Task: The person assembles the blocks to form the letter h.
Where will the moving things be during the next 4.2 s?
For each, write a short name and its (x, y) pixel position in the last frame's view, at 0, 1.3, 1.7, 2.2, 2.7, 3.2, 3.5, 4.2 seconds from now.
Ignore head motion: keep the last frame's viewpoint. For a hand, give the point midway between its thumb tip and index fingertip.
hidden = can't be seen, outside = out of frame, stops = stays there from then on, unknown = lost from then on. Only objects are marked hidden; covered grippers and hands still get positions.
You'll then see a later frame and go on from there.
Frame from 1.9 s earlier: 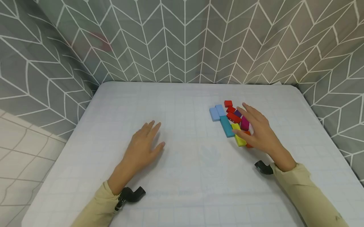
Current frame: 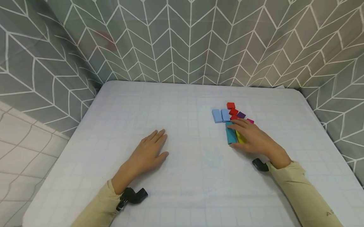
long teal block: (231, 133) (223, 133) (217, 137) (210, 143) (203, 149) (201, 151) (199, 152) (196, 155)
right hand: (230, 137) (221, 138) (215, 142) (208, 148) (201, 154) (199, 156) (198, 157) (194, 160)

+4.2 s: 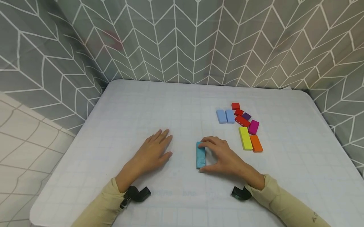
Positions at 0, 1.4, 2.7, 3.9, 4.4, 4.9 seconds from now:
long yellow block: (246, 138) (246, 138) (245, 139) (246, 135) (243, 130) (235, 126)
right hand: (198, 160) (226, 138) (244, 142) (246, 137) (242, 133) (233, 128)

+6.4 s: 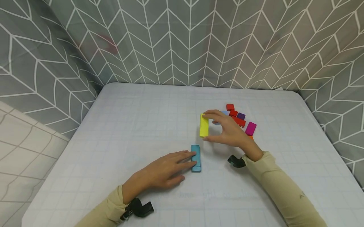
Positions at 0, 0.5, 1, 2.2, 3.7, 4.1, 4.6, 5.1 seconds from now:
long yellow block: (204, 125) (200, 128) (197, 131) (195, 135) stops
right hand: (202, 128) (198, 131) (195, 134) (193, 137) (194, 136) (201, 131) (219, 128) (234, 133)

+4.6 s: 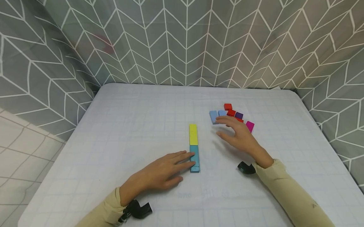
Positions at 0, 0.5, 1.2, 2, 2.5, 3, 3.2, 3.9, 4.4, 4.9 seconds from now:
right hand: (217, 128) (232, 132) (244, 139) (246, 146) (247, 147) (247, 146) (247, 143) (233, 118) (225, 116) (222, 118)

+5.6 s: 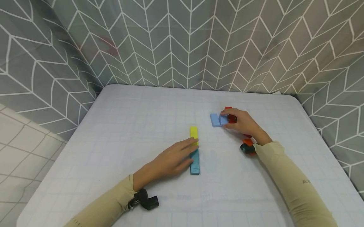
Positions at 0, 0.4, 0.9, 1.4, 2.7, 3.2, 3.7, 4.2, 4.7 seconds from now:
light blue block: (224, 119) (223, 116) (214, 113) (209, 112) (197, 115) (195, 118) stops
right hand: (223, 121) (221, 117) (213, 114) (207, 114) (195, 115) (193, 119) (191, 121) stops

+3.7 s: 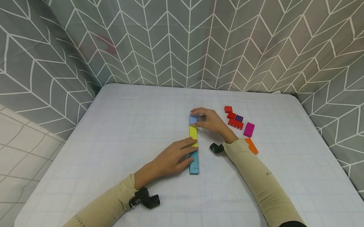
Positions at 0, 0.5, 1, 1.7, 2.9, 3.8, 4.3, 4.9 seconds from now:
right hand: (191, 121) (191, 122) (191, 122) (192, 121) (215, 117) (214, 122) (214, 120) (214, 117)

